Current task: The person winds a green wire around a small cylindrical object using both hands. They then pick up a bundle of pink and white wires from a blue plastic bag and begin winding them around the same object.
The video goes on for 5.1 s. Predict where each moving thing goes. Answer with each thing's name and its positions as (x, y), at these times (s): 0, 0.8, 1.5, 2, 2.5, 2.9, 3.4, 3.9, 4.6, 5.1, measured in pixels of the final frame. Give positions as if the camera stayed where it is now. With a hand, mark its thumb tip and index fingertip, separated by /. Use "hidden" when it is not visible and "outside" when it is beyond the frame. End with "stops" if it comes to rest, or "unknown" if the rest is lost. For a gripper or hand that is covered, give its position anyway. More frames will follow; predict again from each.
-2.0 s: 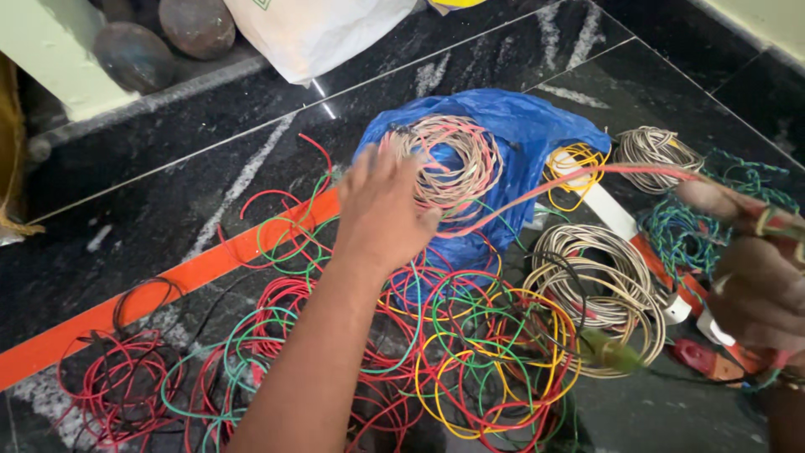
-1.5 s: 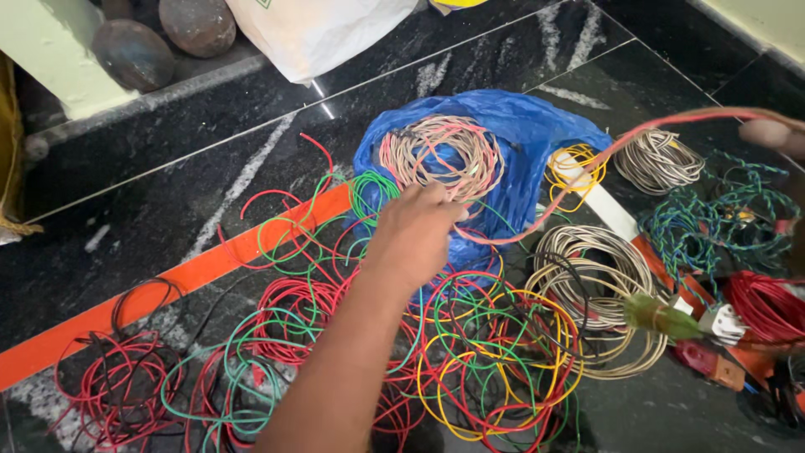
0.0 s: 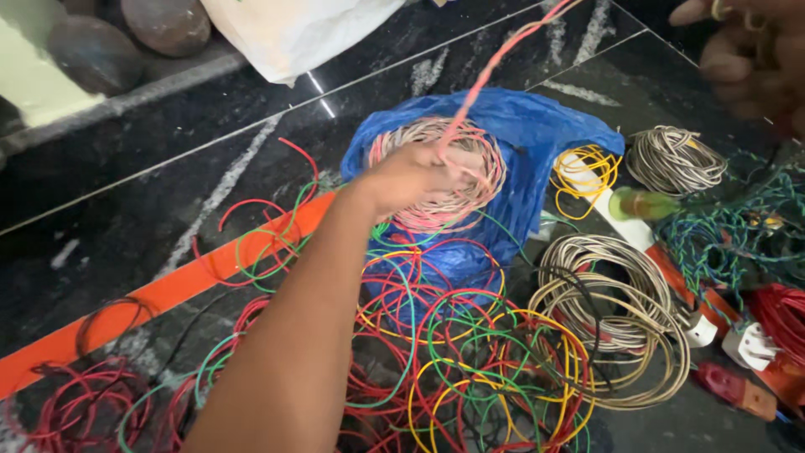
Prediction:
pink and white twisted wire coil: (438, 174) (448, 159) (432, 160) (447, 162) (449, 165) (440, 165) (437, 175) (447, 165) (474, 223) (474, 223)
small green and orange cylinder: (643, 205) (703, 182) (530, 184) (566, 175) (596, 149) (481, 74) (420, 163) (431, 175) (457, 227) (457, 227)
thin black lead wire: (581, 308) (581, 308) (581, 308) (581, 308) (581, 308) (581, 308) (581, 308) (581, 308) (581, 308) (540, 315)
left hand: (459, 184)/(478, 172) (475, 192)/(435, 146) (402, 143)/(398, 116) (449, 179)/(424, 130) (456, 185)/(425, 130) (450, 214)/(419, 127) (409, 152)/(402, 148) (416, 140)/(407, 134) (415, 227)/(385, 188) (492, 356)/(471, 301)
right hand: outside/(677, 22) (665, 15)/(652, 28) (425, 206)/(418, 191) (557, 208)/(581, 216) (613, 198)/(607, 186) (529, 46)/(512, 42) (441, 142)/(418, 137) (497, 154)/(506, 147) (584, 313)/(588, 295) (536, 328)/(539, 310)

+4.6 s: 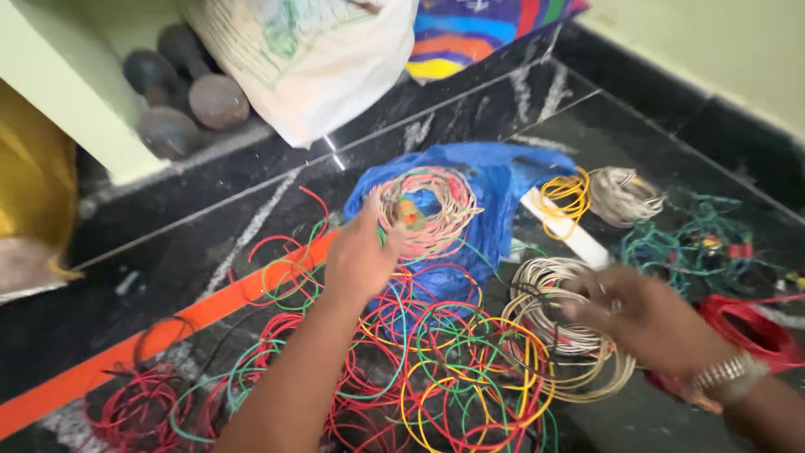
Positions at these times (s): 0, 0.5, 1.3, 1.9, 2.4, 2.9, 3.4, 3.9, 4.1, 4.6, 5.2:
bundle of yellow, red and green leads: (478, 377) (478, 377) (471, 334) (425, 318) (449, 393) outside outside outside outside outside outside
thin black lead wire: (541, 302) (523, 311) (470, 317) hidden hidden (573, 441) (552, 414) outside outside outside outside
left hand: (402, 227)/(373, 191) (481, 352)/(461, 299) (452, 321)/(440, 296) (405, 215)/(398, 189) (383, 353)/(351, 352) (529, 412)/(488, 349) (519, 392)/(516, 368) (542, 443)/(525, 439) outside outside (551, 440)/(565, 434)
right hand: (564, 307)/(570, 290) (523, 324)/(527, 306) (459, 300)/(465, 307) (447, 278)/(458, 253) (471, 330)/(475, 326) (516, 411)/(516, 399) (564, 415)/(571, 413) (590, 443)/(591, 433) (574, 442)/(566, 431) (583, 444)/(562, 429) (592, 448)/(593, 444)

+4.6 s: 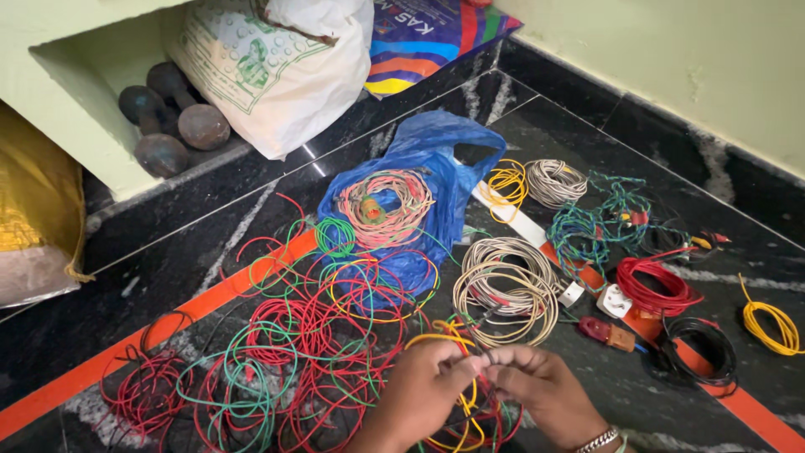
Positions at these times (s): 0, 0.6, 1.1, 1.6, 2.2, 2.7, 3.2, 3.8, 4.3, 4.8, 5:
bundle of yellow, red and green leads: (462, 388) (458, 375) (459, 363) (401, 348) (443, 361) (407, 342) (451, 361) (454, 368) (451, 387) (428, 350) (433, 358)
thin black lead wire: (484, 360) (480, 353) (489, 335) (536, 283) (485, 361) (515, 400) (535, 360) (499, 343) (532, 366) (503, 299) (541, 378)
left hand: (479, 364)/(468, 376) (453, 346)/(465, 345) (431, 333)/(443, 331) (346, 287)/(341, 293) (414, 305)/(430, 303) (357, 274)/(374, 272) (432, 310)/(449, 310) (414, 326)/(423, 314) (443, 343)/(450, 335) (376, 310)/(376, 305) (390, 329)/(372, 302)
right hand: (498, 370)/(486, 365) (496, 364)/(499, 364) (540, 326)/(532, 332) (647, 301)/(637, 304) (475, 384)/(490, 377) (557, 407)/(576, 403) (536, 368)/(536, 346) (514, 357)/(521, 349) (453, 392)/(478, 400) (594, 318)/(573, 319) (677, 298)/(644, 290)

